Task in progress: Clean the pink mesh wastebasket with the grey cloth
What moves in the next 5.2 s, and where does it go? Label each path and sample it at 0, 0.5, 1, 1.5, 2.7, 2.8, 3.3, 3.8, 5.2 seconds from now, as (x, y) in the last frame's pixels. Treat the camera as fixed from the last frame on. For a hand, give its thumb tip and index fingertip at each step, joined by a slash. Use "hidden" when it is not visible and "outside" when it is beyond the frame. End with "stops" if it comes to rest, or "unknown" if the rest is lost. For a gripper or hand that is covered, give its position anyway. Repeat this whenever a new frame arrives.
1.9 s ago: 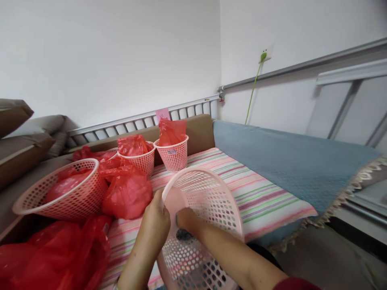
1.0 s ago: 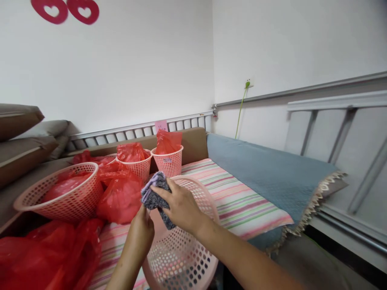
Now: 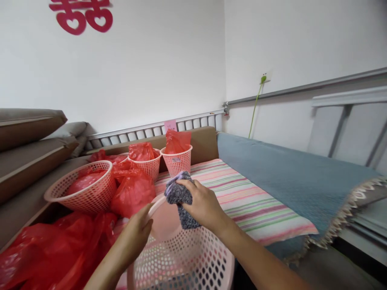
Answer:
pink mesh wastebasket: (180, 248) (183, 249) (183, 244) (171, 249) (175, 252) (175, 256) (174, 265) (177, 253) (177, 250)
grey cloth: (183, 198) (158, 210) (202, 202) (159, 210) (189, 205) (179, 206) (166, 217) (195, 209) (200, 204)
left hand: (153, 218)/(159, 200) (150, 227)/(159, 209) (147, 240)/(151, 219) (154, 213)/(164, 203) (151, 224)/(158, 208) (153, 223)/(162, 207) (146, 232)/(155, 212) (143, 239)/(148, 217) (141, 239)/(145, 222)
right hand: (186, 199)/(179, 180) (163, 213)/(154, 196) (197, 197)/(198, 183) (163, 216)/(156, 196) (184, 202)/(184, 185) (176, 207)/(173, 189) (168, 215)/(163, 196) (190, 204)/(191, 189) (193, 197)/(195, 184)

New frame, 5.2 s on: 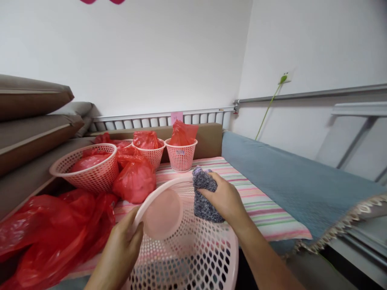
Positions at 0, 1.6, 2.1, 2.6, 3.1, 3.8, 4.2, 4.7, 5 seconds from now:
pink mesh wastebasket: (180, 235) hidden (169, 240) (176, 240) (179, 245) (176, 241) (173, 246) (174, 244) (177, 240)
grey cloth: (206, 196) (161, 196) (199, 204) (186, 191) (173, 196) (202, 201) (170, 201) (203, 206) (209, 202)
right hand: (200, 188)/(202, 176) (164, 201)/(160, 180) (192, 198)/(195, 189) (183, 187)/(183, 174) (175, 197)/(170, 179) (196, 195)/(198, 182) (171, 204)/(166, 184) (196, 198)/(198, 187) (201, 196)/(204, 183)

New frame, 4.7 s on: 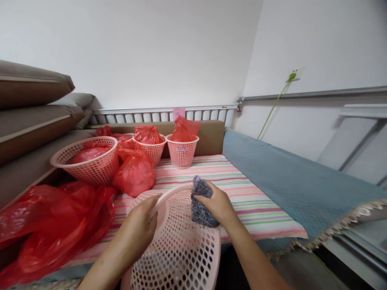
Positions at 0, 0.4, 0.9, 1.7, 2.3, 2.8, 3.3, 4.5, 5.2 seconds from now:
pink mesh wastebasket: (173, 238) (176, 235) (170, 238) (170, 236) (170, 244) (173, 236) (177, 240) (168, 242) (163, 242)
grey cloth: (203, 202) (209, 199) (162, 198) (197, 198) (173, 198) (205, 205) (180, 195) (186, 200) (203, 212)
left hand: (157, 210)/(169, 194) (154, 210)/(164, 195) (155, 200)/(167, 192) (153, 205)/(163, 193) (156, 205)/(169, 193) (151, 212)/(158, 196) (163, 206)/(173, 193) (156, 200)/(164, 201) (145, 212)/(153, 201)
right hand: (195, 195)/(198, 183) (201, 193)/(204, 179) (165, 202)/(157, 181) (192, 191)/(193, 179) (173, 196)/(170, 177) (200, 194)/(204, 186) (183, 197)/(179, 176) (183, 195)/(184, 177) (197, 202)/(201, 193)

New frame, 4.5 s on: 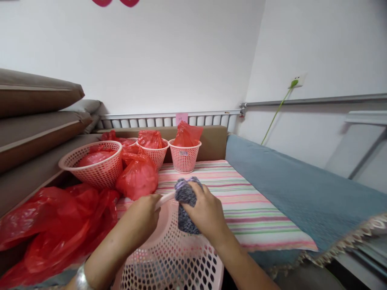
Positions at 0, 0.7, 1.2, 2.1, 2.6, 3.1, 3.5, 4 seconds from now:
pink mesh wastebasket: (169, 246) (165, 247) (171, 245) (168, 253) (171, 214) (172, 220) (173, 216) (168, 218)
grey cloth: (188, 205) (205, 218) (196, 205) (215, 231) (219, 232) (187, 267) (220, 236) (202, 196)
left hand: (158, 204)/(166, 206) (147, 215)/(155, 205) (156, 209)/(169, 197) (148, 222)/(158, 206) (142, 200)/(148, 188) (155, 210)/(158, 206) (169, 221)/(165, 204) (179, 245)/(176, 225)
right hand: (185, 200)/(186, 182) (198, 207)/(203, 198) (191, 197)/(193, 181) (208, 218)/(212, 202) (215, 226)/(220, 204) (186, 279)/(184, 239) (224, 237)/(221, 209) (202, 204)/(212, 186)

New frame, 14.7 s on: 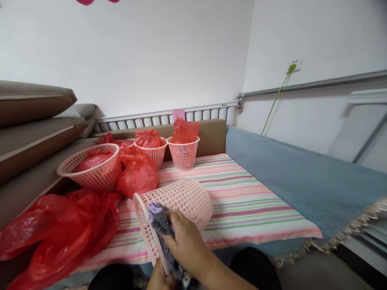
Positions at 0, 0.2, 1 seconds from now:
grey cloth: (166, 238) (200, 199) (165, 235)
left hand: (182, 255)/(184, 247) (185, 266)/(184, 246) (182, 258)/(183, 247)
right hand: (165, 232)/(161, 216) (201, 196)/(202, 190) (167, 228)/(164, 212)

